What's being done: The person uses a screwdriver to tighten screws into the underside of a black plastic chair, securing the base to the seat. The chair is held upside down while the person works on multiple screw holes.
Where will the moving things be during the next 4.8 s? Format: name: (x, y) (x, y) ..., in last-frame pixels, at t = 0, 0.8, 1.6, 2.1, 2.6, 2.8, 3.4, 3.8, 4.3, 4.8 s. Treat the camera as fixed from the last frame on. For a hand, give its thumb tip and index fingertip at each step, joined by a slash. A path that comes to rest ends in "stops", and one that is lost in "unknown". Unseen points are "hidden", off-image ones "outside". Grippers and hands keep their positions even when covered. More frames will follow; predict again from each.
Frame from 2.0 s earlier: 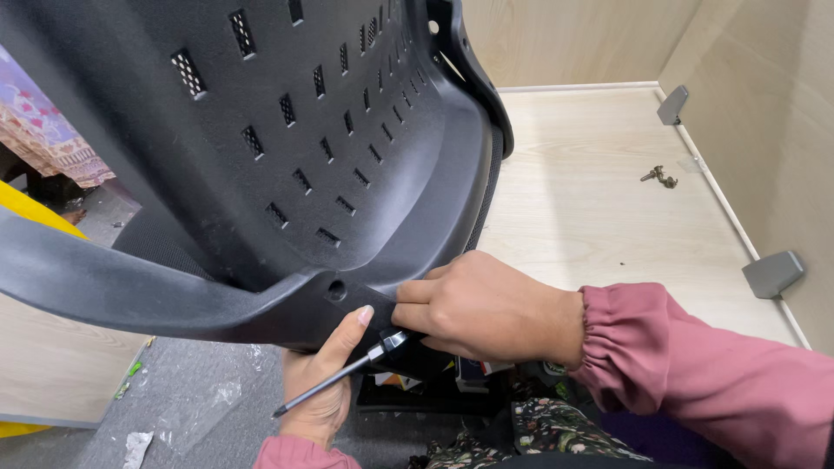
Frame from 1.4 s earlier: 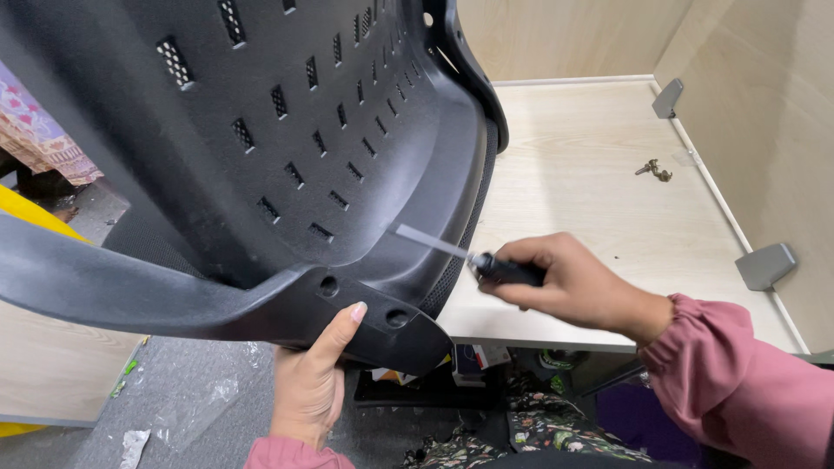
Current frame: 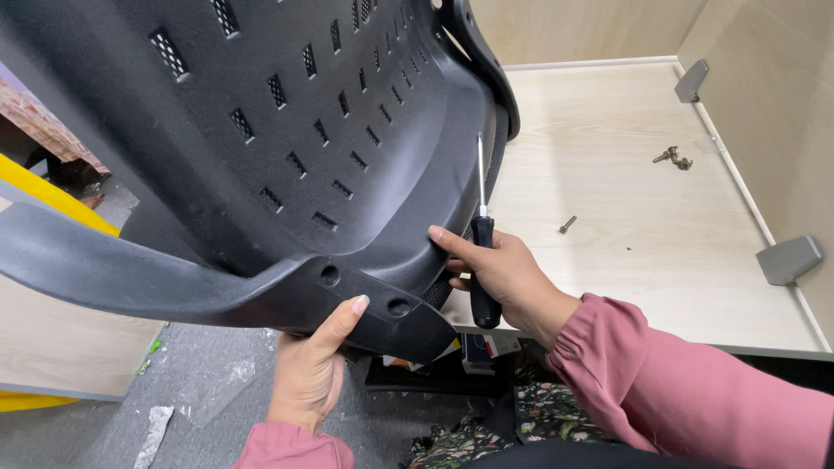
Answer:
black plastic chair: (306, 159) (317, 165) (322, 155) (321, 132) (327, 120) (332, 119) (343, 118) (337, 121) (314, 101) (317, 109)
black-handled screwdriver: (483, 232) (465, 224) (434, 270) (457, 254) (504, 235) (506, 239) (484, 240) (499, 264) (489, 261) (471, 289)
left hand: (360, 305)/(346, 278) (372, 313)/(361, 281) (364, 317)/(352, 282) (351, 307)/(332, 270) (342, 313)/(327, 269) (341, 312)/(324, 265) (350, 313)/(332, 263) (339, 307)/(325, 271) (304, 288)/(295, 281) (312, 300)/(310, 291)
right hand: (438, 235)/(445, 256) (414, 246)/(451, 257) (409, 286)/(397, 234) (424, 282)/(414, 249) (461, 230)/(459, 251) (464, 226)/(457, 247) (451, 270)/(460, 242) (462, 241)/(457, 274) (438, 231)/(441, 263) (435, 224)/(431, 260)

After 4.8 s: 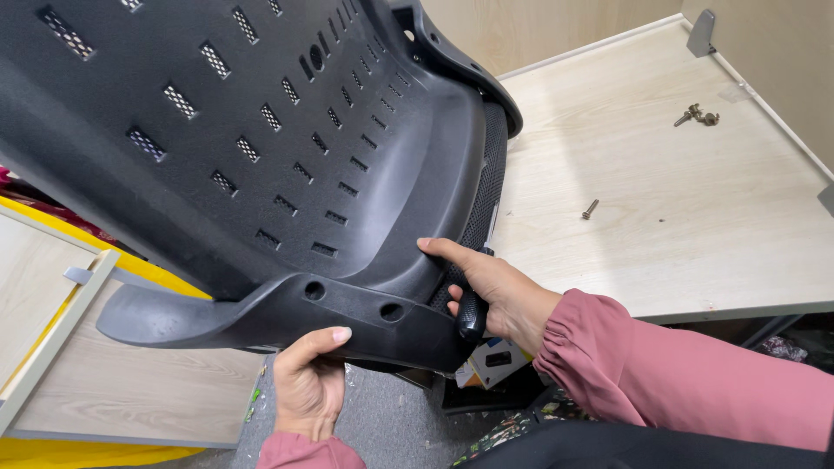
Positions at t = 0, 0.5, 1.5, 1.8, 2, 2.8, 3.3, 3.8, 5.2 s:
black plastic chair: (305, 173) (320, 182) (327, 184) (326, 183) (326, 183) (329, 183) (324, 185) (325, 185) (322, 177)
black-handled screwdriver: (474, 297) (475, 298) (477, 294) (475, 292) (475, 293) (482, 249) (401, 272) (405, 270) (392, 241)
left hand: (336, 332)/(333, 325) (359, 345)/(341, 308) (361, 354)/(352, 326) (361, 352)/(352, 323) (360, 348)/(347, 315) (363, 352)/(354, 335) (361, 351)/(345, 310) (328, 325)/(328, 304) (329, 351)/(332, 354)
right hand: (425, 244)/(435, 276) (428, 251)/(436, 279) (423, 262)/(442, 282) (423, 261)/(437, 281) (422, 261)/(434, 279) (428, 261)/(469, 252) (384, 315)/(399, 274) (388, 303)/(399, 274) (366, 298)/(390, 259)

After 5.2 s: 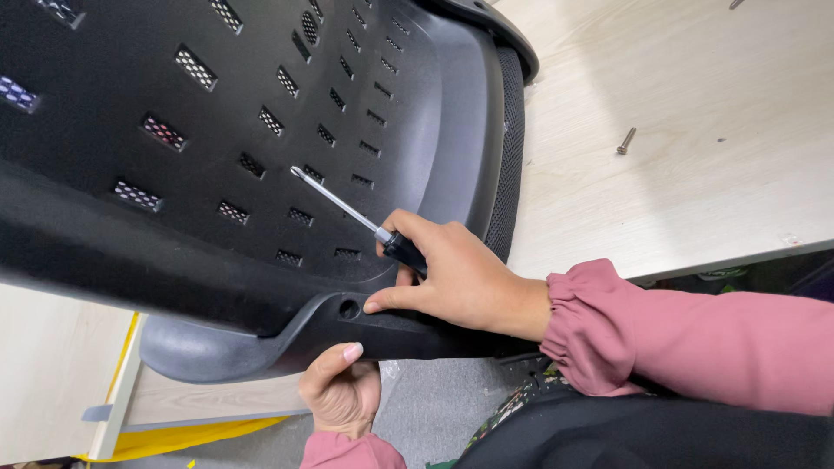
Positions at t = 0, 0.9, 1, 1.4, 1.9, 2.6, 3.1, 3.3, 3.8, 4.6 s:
black plastic chair: (306, 169) (315, 187) (317, 203) (319, 215) (305, 222) (310, 225) (307, 225) stops
black-handled screwdriver: (390, 241) (555, 178) (560, 188) (536, 207) (500, 239) stops
long metal screw: (625, 141) hidden hidden hidden hidden (335, 333) (334, 326) (333, 324) (333, 326) hidden
left hand: (348, 348)/(350, 352) (350, 353)/(349, 353) (352, 352)/(350, 347) (357, 349)/(340, 327) (350, 364)/(324, 323) (355, 357)/(337, 328) (354, 361)/(338, 332) (349, 359)/(328, 321) (352, 362)/(332, 326) (351, 363)/(330, 319)
right hand: (369, 308)/(392, 258) (571, 190)/(586, 165) (570, 203)/(592, 174) (562, 212)/(585, 171) (591, 175)/(601, 165) (352, 339)/(345, 334) (330, 346)/(327, 334) (332, 331)/(340, 308) (326, 343)/(332, 326) (320, 324)/(365, 324)

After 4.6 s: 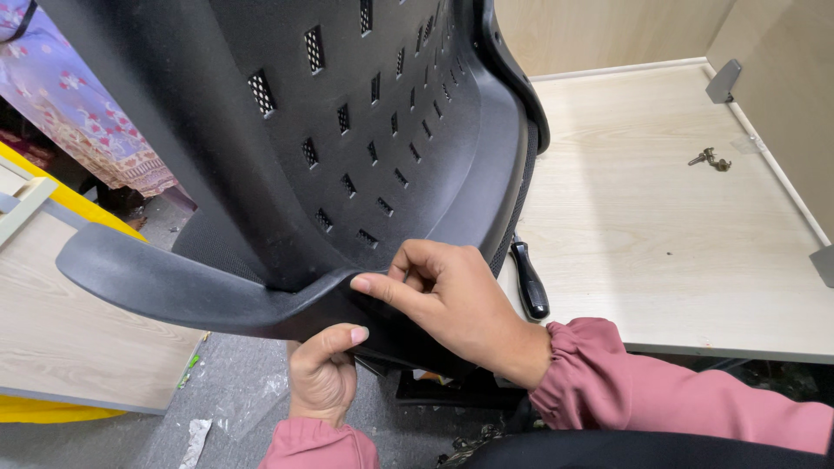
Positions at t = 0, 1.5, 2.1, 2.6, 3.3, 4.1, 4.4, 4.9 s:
black-handled screwdriver: (523, 259) (558, 306) (503, 326) (503, 329) (506, 324) (506, 324) (503, 330) (492, 348)
left hand: (354, 335)/(339, 285) (344, 331)/(331, 287) (343, 328)/(332, 289) (346, 329)/(331, 292) (344, 332)/(340, 304) (348, 331)/(341, 302) (346, 328)/(329, 284) (344, 327)/(331, 291)
right hand: (368, 278)/(401, 294) (579, 331)/(558, 301) (529, 353)/(489, 308) (526, 355)/(490, 313) (531, 348)/(496, 311) (530, 349)/(496, 312) (529, 357)/(497, 315) (515, 376)/(479, 326)

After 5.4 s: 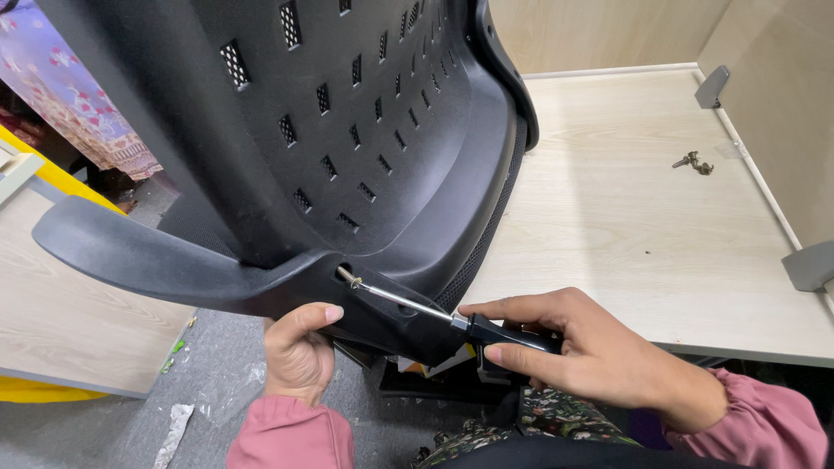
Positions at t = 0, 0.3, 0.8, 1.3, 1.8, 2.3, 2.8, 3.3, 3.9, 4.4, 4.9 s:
black-handled screwdriver: (473, 327) (479, 334) (458, 320) (431, 310) (543, 260) (591, 243) (575, 254) stops
left hand: (329, 311)/(322, 285) (330, 316)/(318, 273) (333, 316)/(318, 278) (329, 312)/(319, 290) (329, 315)/(318, 278) (326, 317)/(313, 272) (327, 314)/(318, 283) (325, 314)/(318, 300) (326, 313)/(322, 303) (322, 313)/(321, 303) (326, 319)/(313, 278)
right hand: (495, 353)/(464, 314) (491, 354)/(458, 317) (463, 341)/(446, 302) (440, 332)/(432, 301) (527, 272)/(534, 267) (590, 270)/(610, 246) (582, 282)/(596, 255) (582, 278)/(595, 254) (584, 275)/(596, 253) (584, 274)/(596, 251) (611, 211)/(626, 210)

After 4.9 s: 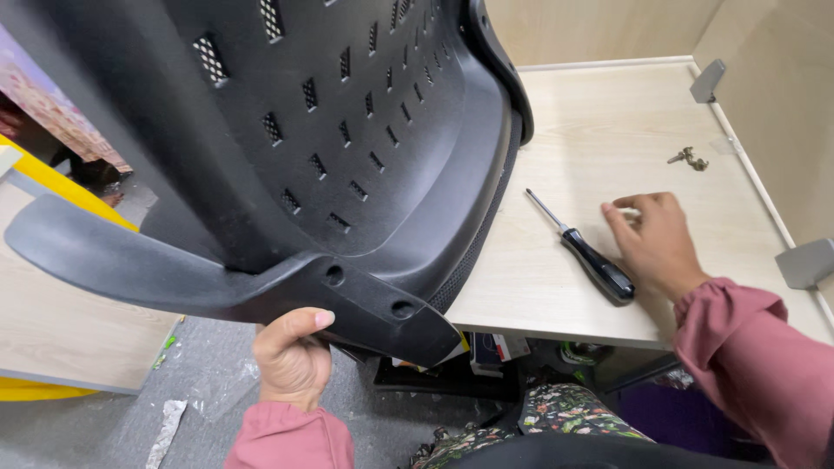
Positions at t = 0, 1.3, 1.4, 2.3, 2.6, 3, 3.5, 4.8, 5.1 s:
black-handled screwdriver: (575, 241) (575, 241) (575, 241) (575, 241) (575, 241) (575, 241) (575, 241) (574, 251) (561, 251)
metal screw: (679, 156) (544, 178) (534, 180) (328, 285) (325, 289) (323, 286) hidden (332, 281) (332, 281)
left hand: (314, 322)/(301, 280) (319, 319)/(309, 287) (322, 322)/(306, 282) (322, 322)/(324, 313) (319, 326)/(313, 304) (320, 324)/(319, 312) (319, 327)/(310, 285) stops
right hand: (606, 211)/(620, 210) (572, 178)/(567, 166) (522, 190)/(524, 179) (350, 295)/(341, 287) (351, 298)/(362, 301) (345, 284)/(359, 284) (333, 286)/(360, 283) (577, 267)/(619, 243) (566, 282)/(586, 271)

